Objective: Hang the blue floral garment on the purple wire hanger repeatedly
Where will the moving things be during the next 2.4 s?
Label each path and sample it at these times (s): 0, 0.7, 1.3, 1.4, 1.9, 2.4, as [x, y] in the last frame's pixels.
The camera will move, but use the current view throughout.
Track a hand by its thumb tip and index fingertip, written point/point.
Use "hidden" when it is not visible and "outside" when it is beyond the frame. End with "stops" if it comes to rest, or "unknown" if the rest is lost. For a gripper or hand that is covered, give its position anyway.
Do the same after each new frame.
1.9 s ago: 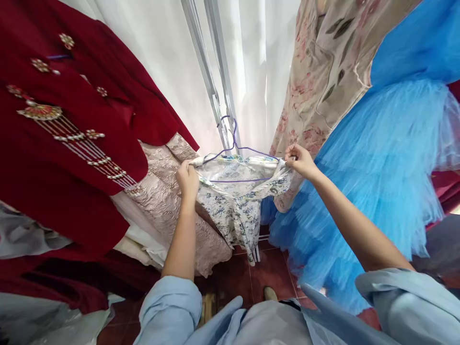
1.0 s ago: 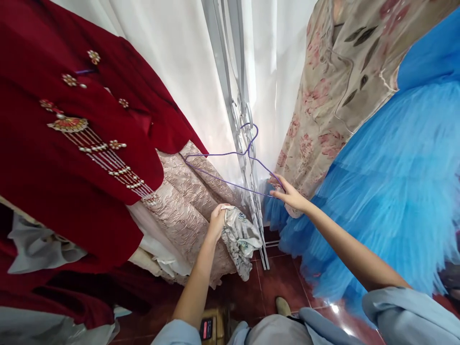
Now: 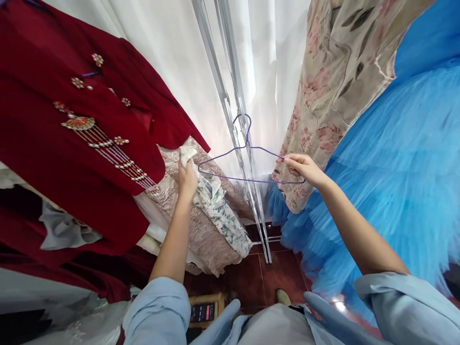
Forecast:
white and blue floral garment: hidden [205, 198] [201, 180] [202, 180] [252, 174] [259, 190]
purple wire hanger: [248, 159] [248, 161] [249, 160] [249, 161] [241, 146] hidden

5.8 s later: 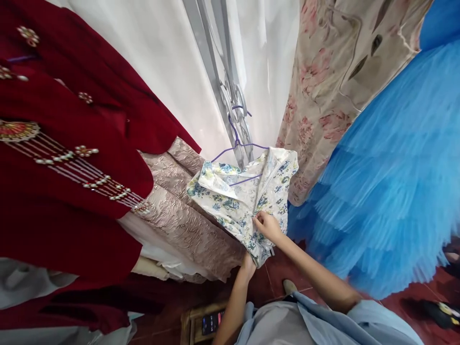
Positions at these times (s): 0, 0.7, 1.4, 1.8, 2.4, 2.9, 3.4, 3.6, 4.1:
white and blue floral garment: [244, 199] [252, 197] [258, 210] [254, 203] [255, 193] [259, 196] [266, 192] [273, 187] [278, 189]
left hand: [251, 235]/[259, 233] [264, 237]/[268, 237] [234, 196]/[235, 185] [236, 152]/[239, 158] [217, 180]/[203, 176] [209, 188]/[208, 192] [214, 194]/[219, 190] [222, 201]/[223, 196] [254, 211]/[256, 211]
right hand: [254, 220]/[256, 222] [255, 210]/[262, 219] [245, 163]/[247, 170] [241, 167]/[244, 173] [254, 212]/[258, 217] [257, 216]/[260, 220] [249, 227]/[249, 211] [251, 220]/[252, 199] [259, 221]/[255, 202]

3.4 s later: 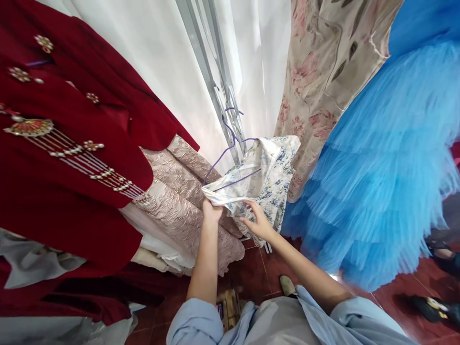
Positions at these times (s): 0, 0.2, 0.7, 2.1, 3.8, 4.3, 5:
white and blue floral garment: [259, 187] [266, 182] [270, 183] [290, 218] [216, 250] [233, 216] [247, 191]
purple wire hanger: [236, 155] [236, 155] [236, 155] [236, 155] [222, 189] [232, 169] [243, 146]
left hand: [210, 189]/[215, 185] [218, 195]/[219, 191] [246, 203]/[249, 204] unknown
right hand: [242, 218]/[243, 204] [244, 212]/[245, 193] [252, 214]/[248, 196] [291, 151]/[290, 153] [287, 253]/[267, 248] [276, 261]/[270, 263] [257, 205]/[259, 206]

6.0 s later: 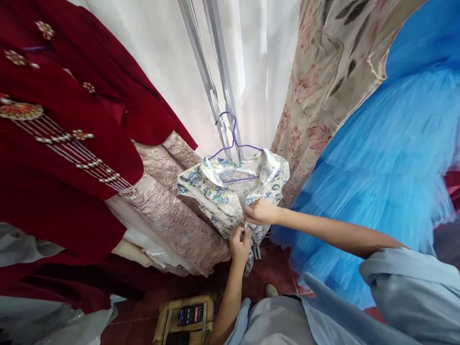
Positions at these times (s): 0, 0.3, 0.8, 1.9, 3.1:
white and blue floral garment: [234, 196] [235, 196] [238, 206] [249, 231] [289, 226]
left hand: [247, 231]/[248, 236] [252, 243]/[250, 252] [232, 160]/[237, 158] [214, 197]/[221, 200] [286, 232]/[285, 228]
right hand: [244, 214]/[249, 214] [237, 153]/[239, 153] [240, 162]/[243, 163] [232, 227]/[229, 205] [286, 197]/[292, 200]

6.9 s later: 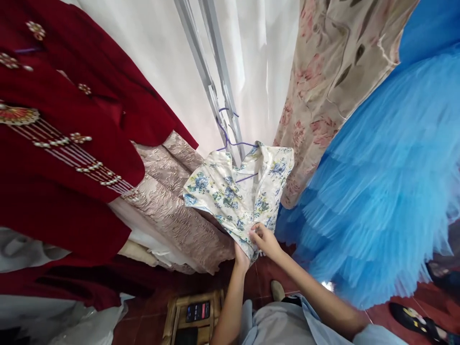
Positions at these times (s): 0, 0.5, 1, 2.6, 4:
white and blue floral garment: [241, 196] [239, 195] [238, 201] [245, 206] [228, 197]
purple wire hanger: [233, 153] [233, 153] [233, 153] [233, 153] [219, 153]
left hand: [244, 228]/[257, 225] [250, 236]/[246, 229] [258, 242]/[256, 235] unknown
right hand: [250, 232]/[253, 232] [248, 229]/[248, 235] [228, 151]/[229, 160] [227, 226]/[232, 211] [263, 158]/[263, 159]

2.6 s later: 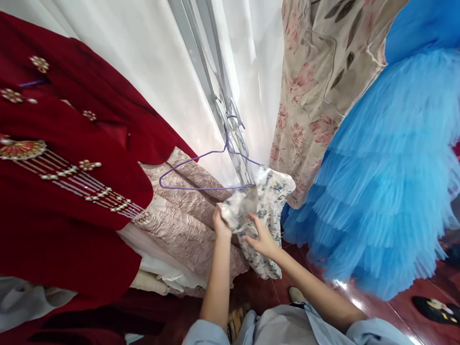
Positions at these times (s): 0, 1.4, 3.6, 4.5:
white and blue floral garment: [259, 211] [243, 204] [244, 206] [248, 209]
purple wire hanger: [221, 167] [232, 161] [247, 159] [247, 159]
right hand: [245, 235]/[246, 219] [272, 161]/[271, 162] [258, 242]/[261, 239] [258, 189]/[264, 191]

